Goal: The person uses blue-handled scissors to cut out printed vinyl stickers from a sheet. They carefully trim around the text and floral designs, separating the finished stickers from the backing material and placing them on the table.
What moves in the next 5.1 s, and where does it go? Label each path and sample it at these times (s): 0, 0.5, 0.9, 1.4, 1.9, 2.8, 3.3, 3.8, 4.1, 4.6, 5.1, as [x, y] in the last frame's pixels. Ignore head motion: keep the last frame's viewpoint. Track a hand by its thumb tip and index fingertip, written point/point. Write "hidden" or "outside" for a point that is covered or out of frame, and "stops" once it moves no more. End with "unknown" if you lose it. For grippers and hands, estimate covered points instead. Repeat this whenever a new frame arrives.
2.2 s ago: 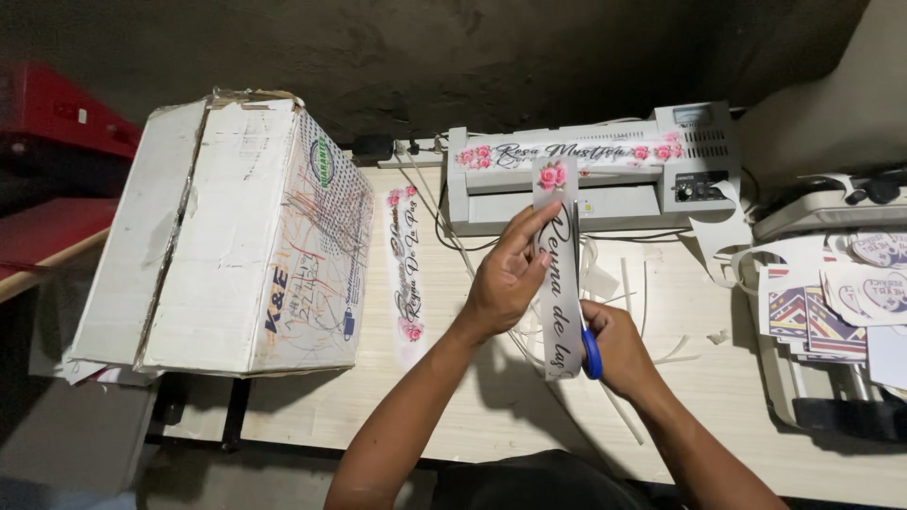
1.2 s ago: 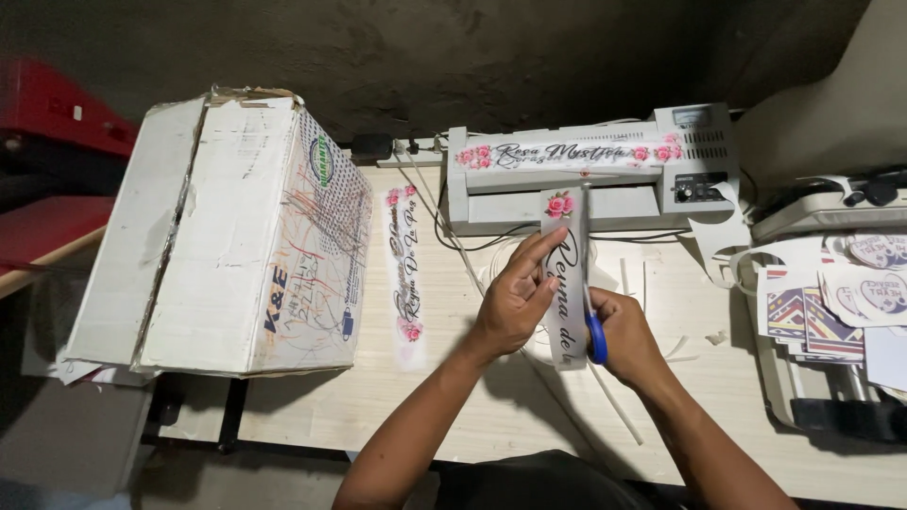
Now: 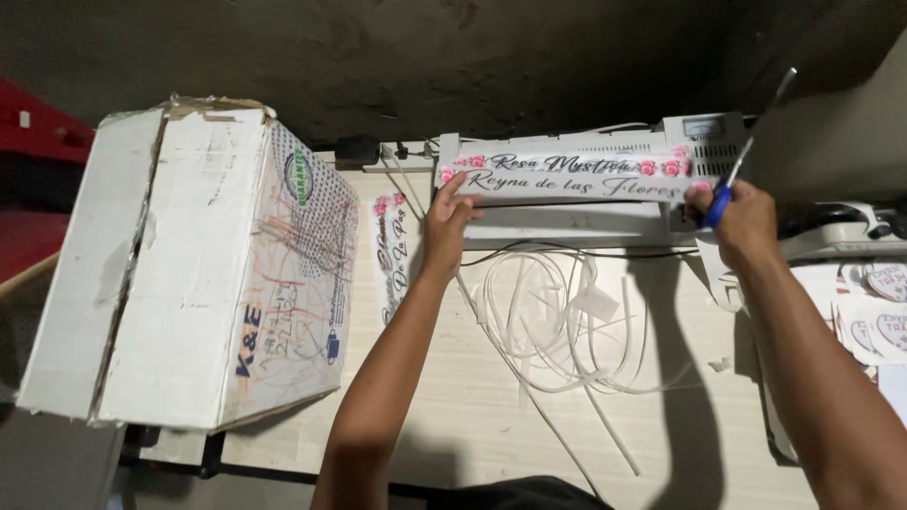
blue-handled scissors: [734, 173] [708, 144] [657, 249] [537, 358] [537, 373] [534, 389] [509, 359] [523, 371] [552, 369] [570, 368] [554, 371]
"Reyna De La Paz" sticker strip: [400, 258] [400, 258] [400, 258] [388, 271] [386, 269] [387, 289] [454, 349] [505, 384] [532, 388] [451, 312] [456, 314]
left hand: [470, 199]/[463, 174] [462, 193]/[456, 174] [399, 261]/[398, 241] [397, 363]/[380, 340] [399, 368]/[388, 347] [382, 369]/[375, 350] [485, 428]/[469, 401] [503, 433]/[516, 396] [553, 423]/[552, 402] [496, 314]/[495, 282] [509, 319]/[507, 290]
right hand: [692, 191]/[696, 190] [678, 170]/[685, 169] [632, 275]/[644, 275] [528, 386]/[532, 377] [526, 408]/[535, 398] [525, 421]/[531, 411] [505, 370]/[491, 379] [520, 407]/[521, 398] [550, 413]/[534, 388] [547, 402]/[547, 384] [532, 409]/[535, 403]

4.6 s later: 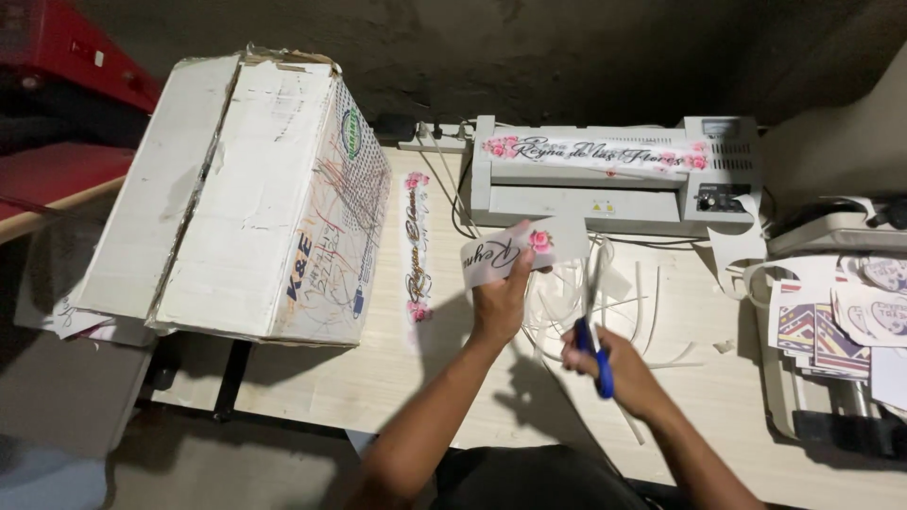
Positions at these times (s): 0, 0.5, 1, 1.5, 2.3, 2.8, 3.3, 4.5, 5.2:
blue-handled scissors: [590, 320] [577, 318] [582, 319] [586, 317] [634, 268] [563, 328] [564, 322] [569, 309] [571, 307]
"Reyna De La Paz" sticker strip: [482, 261] [490, 260] [493, 260] [501, 260] [556, 258] [518, 208] [525, 211] [534, 217] [544, 214]
left hand: [531, 252]/[530, 226] [545, 255]/[544, 230] [553, 253]/[552, 227] [563, 259]/[561, 231] [575, 284]/[574, 255] [535, 242]/[536, 212] [543, 246]/[543, 213] [550, 265]/[546, 220] [541, 247]/[524, 189]
right hand: [568, 349]/[566, 337] [554, 350]/[556, 348] [559, 349]/[564, 355] [560, 344]/[565, 351] [585, 292]/[589, 299] [543, 364]/[548, 364] [544, 353]/[548, 357] [548, 339]/[552, 350] [550, 335]/[555, 345]

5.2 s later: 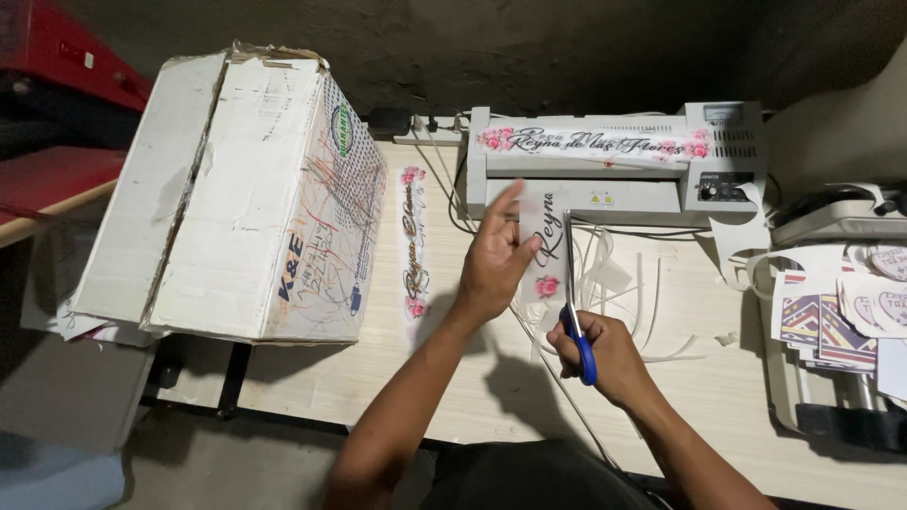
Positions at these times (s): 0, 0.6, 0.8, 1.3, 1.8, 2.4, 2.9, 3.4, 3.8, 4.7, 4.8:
blue-handled scissors: [571, 303] [578, 312] [577, 309] [585, 305] [582, 310] [586, 305] [592, 303] [590, 330] [595, 312] stops
"Reyna De La Paz" sticker strip: [543, 210] [546, 220] [542, 220] [556, 234] [556, 235] [558, 243] [568, 258] [565, 261] [568, 259] [568, 276] [566, 282]
left hand: [539, 243]/[523, 184] [546, 271]/[550, 207] [546, 272]/[552, 207] [555, 293]/[563, 229] [552, 246]/[563, 192] [554, 268]/[566, 209] [563, 289]/[575, 233] [549, 249]/[563, 187] [553, 257]/[567, 198] [559, 245]/[572, 191] [559, 242]/[573, 185]
right hand: [550, 332]/[556, 342] [551, 339]/[551, 338] [552, 335]/[550, 338] [560, 332]/[551, 315] [557, 338]/[553, 328] [564, 330]/[554, 320] [565, 329]/[558, 319] [566, 345]/[560, 340] [566, 332]/[556, 318] stops

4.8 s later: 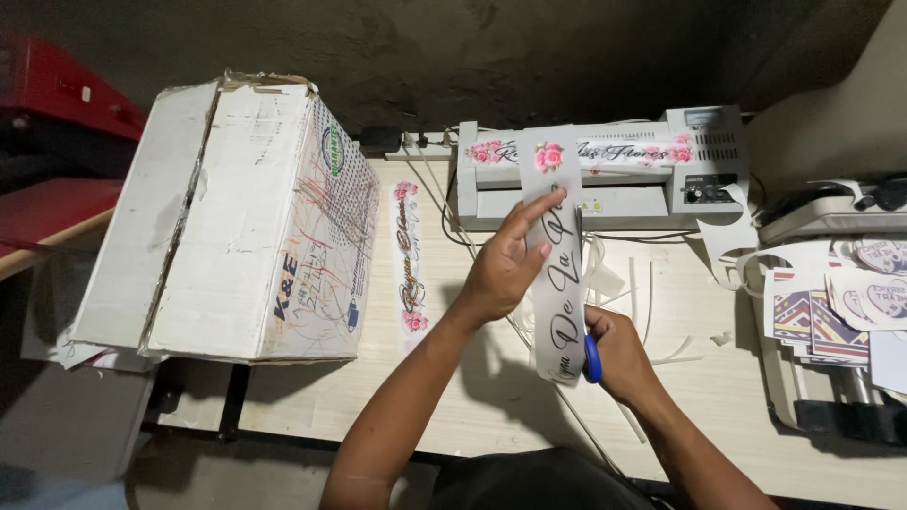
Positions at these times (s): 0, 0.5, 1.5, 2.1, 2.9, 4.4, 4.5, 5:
blue-handled scissors: [585, 316] [589, 310] [599, 289] [652, 253] [629, 265] [574, 324] [575, 324] [622, 280]
"Reyna De La Paz" sticker strip: [557, 288] [561, 299] [574, 303] [560, 302] [542, 283] [509, 269] [510, 269] [558, 280]
left hand: [548, 249]/[558, 193] [550, 262]/[562, 207] [563, 286]/[581, 237] [558, 305]/[560, 306] [572, 294]/[566, 259] [559, 272]/[544, 233] [557, 270]/[542, 232] [572, 311]/[584, 283]
right hand: [563, 338]/[553, 318] [564, 329]/[553, 317] [571, 311]/[564, 297] [616, 281]/[615, 270] [595, 289]/[598, 286] [550, 351]/[555, 359] [551, 350]/[559, 359] [583, 313]/[583, 305]

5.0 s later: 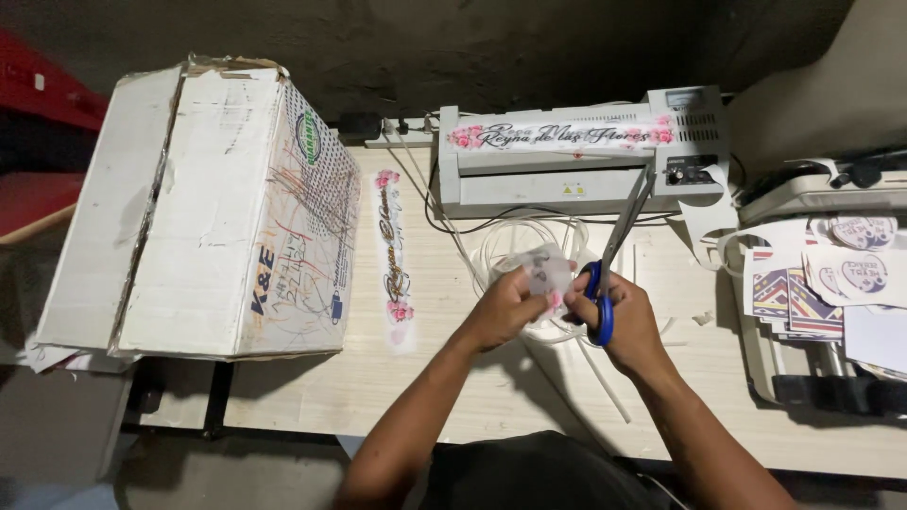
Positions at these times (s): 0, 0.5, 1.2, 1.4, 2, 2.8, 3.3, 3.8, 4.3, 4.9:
blue-handled scissors: [607, 265] [562, 312] [550, 319] [550, 319] [560, 305] [561, 309] [569, 307] [566, 308] [571, 307] [574, 296]
"Reyna De La Paz" sticker strip: [543, 266] [513, 213] [518, 212] [517, 213] [532, 222] [531, 220] [532, 223] [538, 234] [545, 243] [550, 245]
left hand: [557, 298]/[569, 268] [519, 244]/[518, 213] [526, 247]/[521, 215] [526, 247]/[518, 211] [540, 260]/[532, 223] [531, 269]/[534, 207] [537, 278]/[541, 217] [529, 247]/[527, 197] [539, 267]/[546, 208] [545, 284]/[555, 229]
right hand: [568, 299]/[568, 291] [541, 343]/[543, 337] [529, 347]/[536, 357] [531, 349]/[535, 356] [536, 334]/[540, 342] [539, 338]/[542, 343] [540, 330]/[546, 338] [543, 334]/[541, 333] [545, 336]/[537, 317] [550, 321]/[543, 310]

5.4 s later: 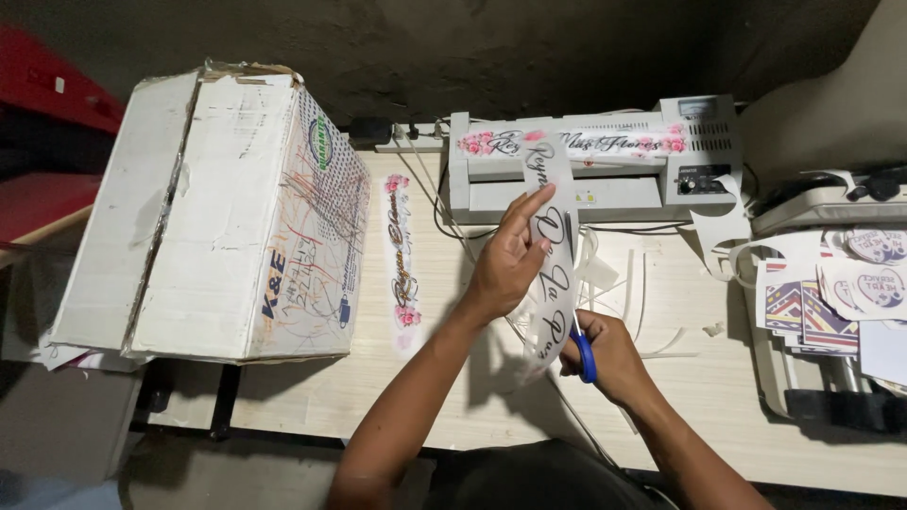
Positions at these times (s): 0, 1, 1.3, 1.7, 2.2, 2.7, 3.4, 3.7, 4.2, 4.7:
blue-handled scissors: [577, 316] [588, 307] [580, 318] [579, 318] [584, 306] [588, 297] [592, 292] [591, 289] [607, 286] [668, 252]
"Reyna De La Paz" sticker strip: [550, 255] [564, 276] [556, 269] [552, 273] [561, 283] [567, 299] [572, 299] [573, 301] [541, 261] [527, 219]
left hand: [547, 244]/[552, 186] [556, 283]/[561, 226] [547, 246]/[552, 190] [544, 250]/[546, 191] [551, 266]/[555, 207] [558, 282]/[564, 223] [565, 300]/[569, 241] [564, 298]/[568, 240] [529, 252]/[510, 193] [473, 211]/[454, 172]
right hand: [554, 338]/[550, 336] [562, 330]/[551, 316] [556, 343]/[547, 329] [551, 348]/[547, 331] [561, 329]/[550, 316] [563, 319]/[553, 306] [565, 315]/[558, 297] [564, 313]/[561, 301] [584, 328]/[581, 315] [632, 276]/[635, 283]

